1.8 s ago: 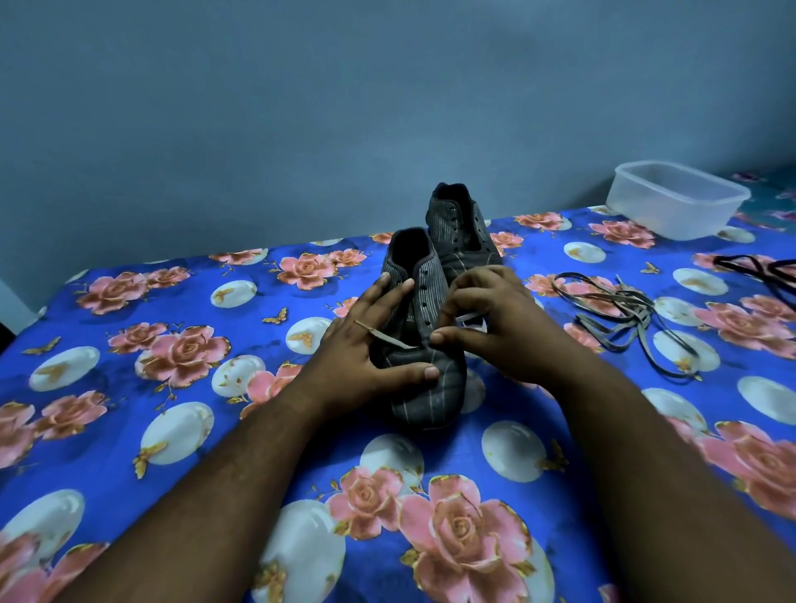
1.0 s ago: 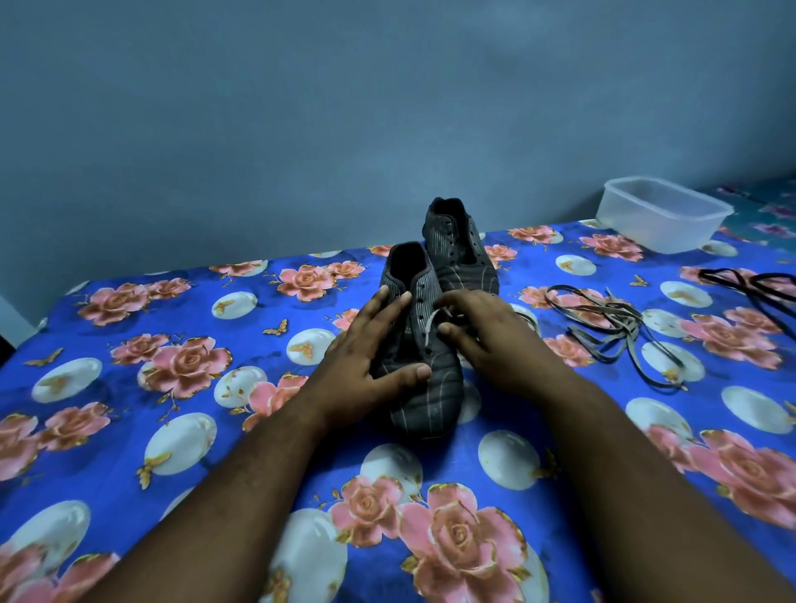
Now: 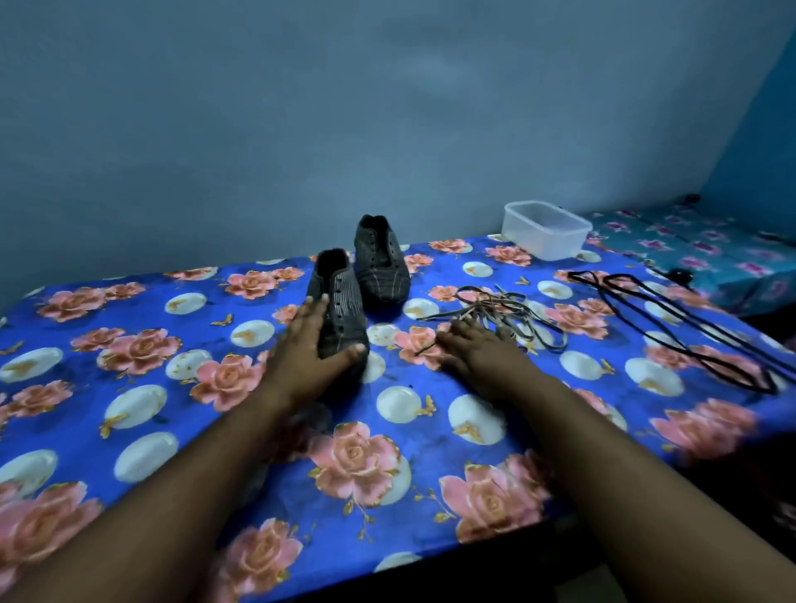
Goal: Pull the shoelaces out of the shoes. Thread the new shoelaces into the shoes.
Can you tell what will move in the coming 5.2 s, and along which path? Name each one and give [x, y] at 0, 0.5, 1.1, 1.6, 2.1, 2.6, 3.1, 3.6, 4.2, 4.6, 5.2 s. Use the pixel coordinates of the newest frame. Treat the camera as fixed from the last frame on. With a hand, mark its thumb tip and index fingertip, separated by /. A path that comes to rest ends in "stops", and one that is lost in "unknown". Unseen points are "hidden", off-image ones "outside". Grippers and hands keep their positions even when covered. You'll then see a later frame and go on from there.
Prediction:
dark striped shoe: [340, 317] [335, 319] [324, 351] stops
grey shoelace: [479, 313] [512, 314] stops
black shoelace: [653, 317] [653, 317] [653, 317] [653, 317] [653, 317] [601, 324] [574, 309] [492, 360] [530, 366] stops
left hand: [361, 348]/[325, 296] [353, 340]/[318, 306] [337, 407]/[305, 348] [488, 392]/[484, 357] [538, 400]/[522, 383] [537, 397]/[525, 380] [496, 352]/[519, 374] [403, 400]/[403, 416] [377, 420]/[371, 411] [359, 424]/[351, 408] [341, 414]/[346, 420]
right hand: [441, 355]/[437, 331] [399, 342]/[402, 318] [349, 392]/[353, 354] [510, 377]/[514, 360] [656, 373]/[672, 359] [623, 376]/[605, 360] [525, 330]/[538, 319] [489, 353]/[501, 350] [403, 408]/[403, 394] [357, 435]/[364, 434] [354, 426]/[350, 425]

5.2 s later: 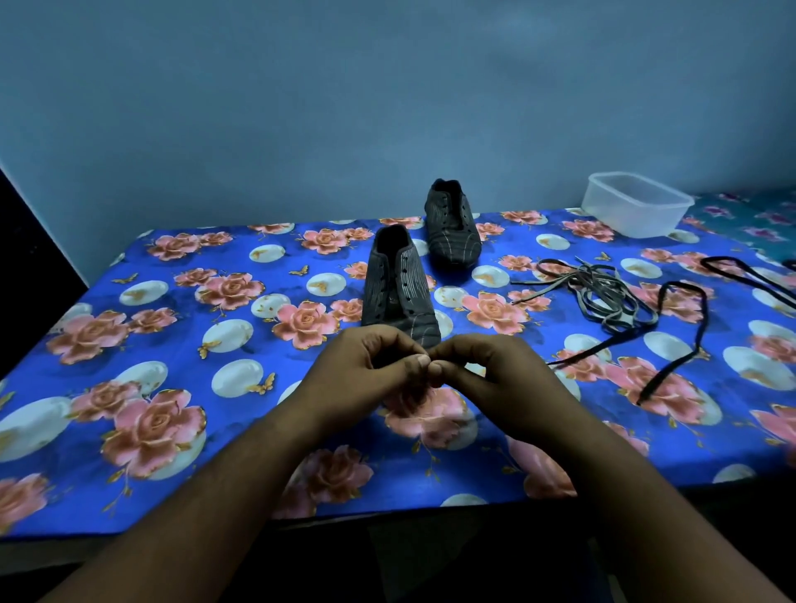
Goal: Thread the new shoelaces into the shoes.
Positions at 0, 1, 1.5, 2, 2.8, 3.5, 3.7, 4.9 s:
black shoelace: [597, 348] [590, 349] [579, 352] [568, 358] [561, 359] [553, 362] [545, 363] [484, 373]
left hand: [419, 356]/[422, 363] [415, 365]/[409, 374] [369, 364]/[359, 362] [413, 369]/[401, 377] [427, 366]/[415, 369] [384, 350]/[379, 335] [431, 371]/[421, 370] [404, 359]/[388, 371]
right hand: [430, 370]/[426, 369] [430, 363]/[435, 367] [445, 366]/[448, 372] [430, 372]/[438, 379] [430, 367]/[438, 372] [444, 364]/[450, 370] [427, 370]/[433, 376] [440, 370]/[445, 378]

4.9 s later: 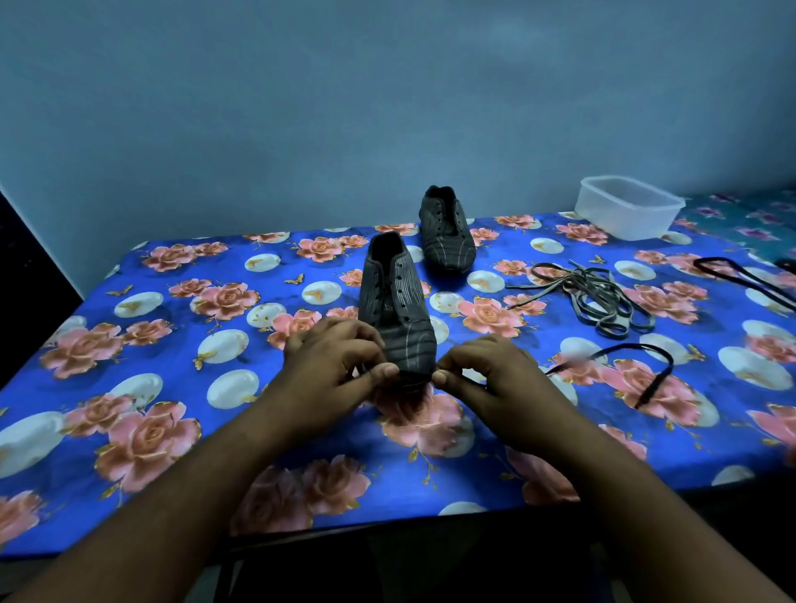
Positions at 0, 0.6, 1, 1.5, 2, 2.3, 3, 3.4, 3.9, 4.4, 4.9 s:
dark striped shoe: [396, 306] [396, 306] [396, 306] [396, 306] [396, 306] [396, 306] [396, 306] [388, 308] [367, 282] stops
black shoelace: [479, 379] [461, 379] [415, 370] [428, 375] [356, 361] [414, 369] [334, 379] [384, 345] [328, 385] [324, 383] [330, 399]
left hand: [399, 367]/[383, 379] [415, 372]/[416, 372] [348, 358]/[338, 366] [436, 382]/[428, 368] [341, 353]/[325, 364] [393, 356]/[390, 324] [353, 335]/[341, 353] [396, 369]/[373, 306] [370, 327]/[362, 284] [370, 294]/[371, 297] [371, 290]/[377, 289]
right hand: [436, 376]/[440, 385] [423, 372]/[432, 380] [459, 372]/[463, 379] [431, 376]/[435, 383] [469, 370]/[474, 377] [448, 370]/[451, 380] [480, 352]/[481, 362] [451, 302]/[450, 304] [399, 262]/[406, 270] [394, 262]/[398, 261] [398, 300]/[398, 293]

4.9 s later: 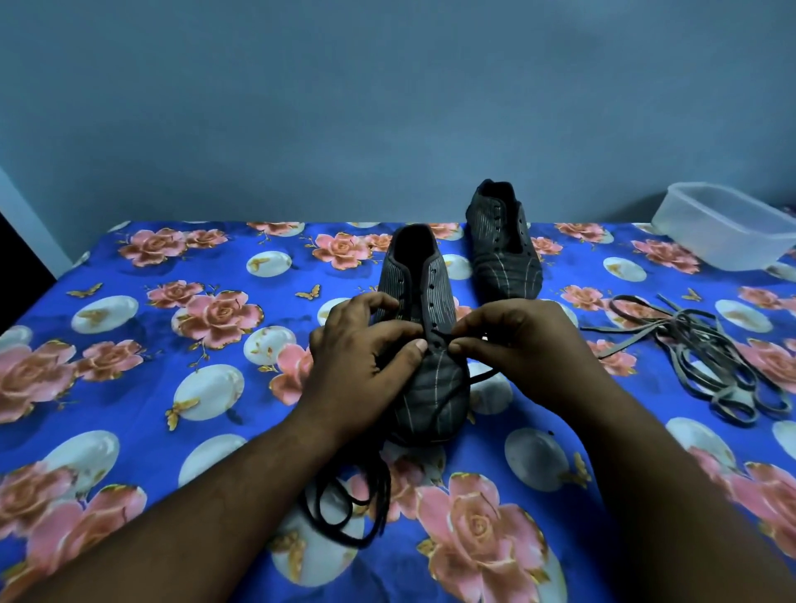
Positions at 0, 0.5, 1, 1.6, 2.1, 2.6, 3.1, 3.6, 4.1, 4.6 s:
dark striped shoe: [423, 331] [423, 330] [423, 332] [424, 334] [423, 334] [418, 335] [423, 333] [424, 330] [423, 333] [408, 336]
black shoelace: [352, 491] [350, 490] [350, 489] [350, 488] [348, 490] [345, 490] [355, 473] [352, 478] stops
left hand: [421, 340]/[424, 330] [421, 342]/[426, 329] [422, 343]/[426, 329] [423, 347]/[428, 348] [423, 350]/[426, 353] [396, 317]/[401, 321] [429, 374]/[417, 320] [427, 371]/[419, 325] [428, 373]/[420, 326] [367, 453]/[357, 425]
right hand: [452, 349]/[454, 341] [465, 336]/[461, 327] [454, 348]/[449, 342] [440, 351]/[439, 346] [436, 351]/[430, 335] [422, 347]/[423, 342] [608, 261]/[599, 270] [440, 339]/[441, 333] [525, 297]/[528, 292] [401, 366]/[404, 361]

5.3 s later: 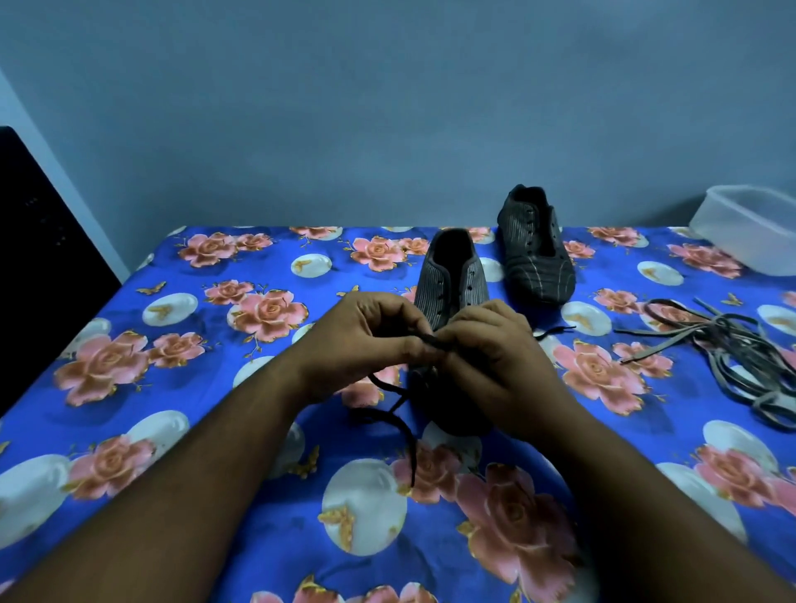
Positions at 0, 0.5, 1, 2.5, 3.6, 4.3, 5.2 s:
black shoelace: [400, 392] [431, 308] [447, 326] [446, 289] [450, 333] [444, 337] [431, 343]
left hand: [426, 351]/[429, 344] [393, 330]/[371, 348] [429, 306]/[430, 261] [395, 291]/[388, 293] [450, 336]/[460, 321] [421, 326]/[421, 328] [424, 332]/[409, 335]
right hand: [433, 349]/[431, 347] [564, 267]/[542, 289] [489, 309]/[485, 314] [525, 286]/[520, 317] [456, 328]/[459, 330] [476, 331]/[489, 362] [451, 345]/[441, 339]

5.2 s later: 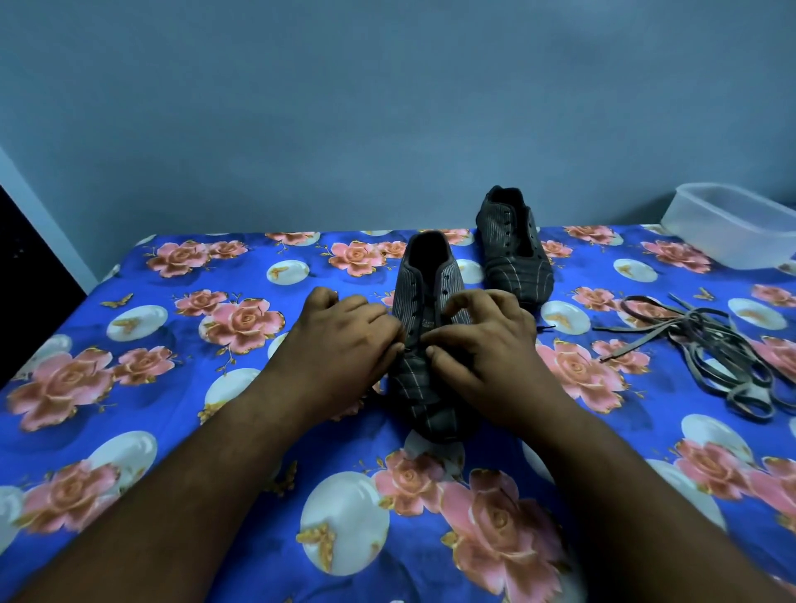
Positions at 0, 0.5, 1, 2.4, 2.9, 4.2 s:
black shoelace: [410, 348] [414, 351] [419, 355] [444, 349] [461, 336] [451, 341]
left hand: [403, 338]/[388, 341] [406, 344]/[396, 357] [420, 354]/[395, 360] [419, 356]/[401, 357] [420, 364]/[400, 358] [420, 365]/[401, 357]
right hand: [431, 349]/[420, 344] [424, 351]/[410, 349] [419, 350]/[419, 352] [448, 334]/[443, 322] [560, 271]/[555, 277] [464, 334]/[464, 329]

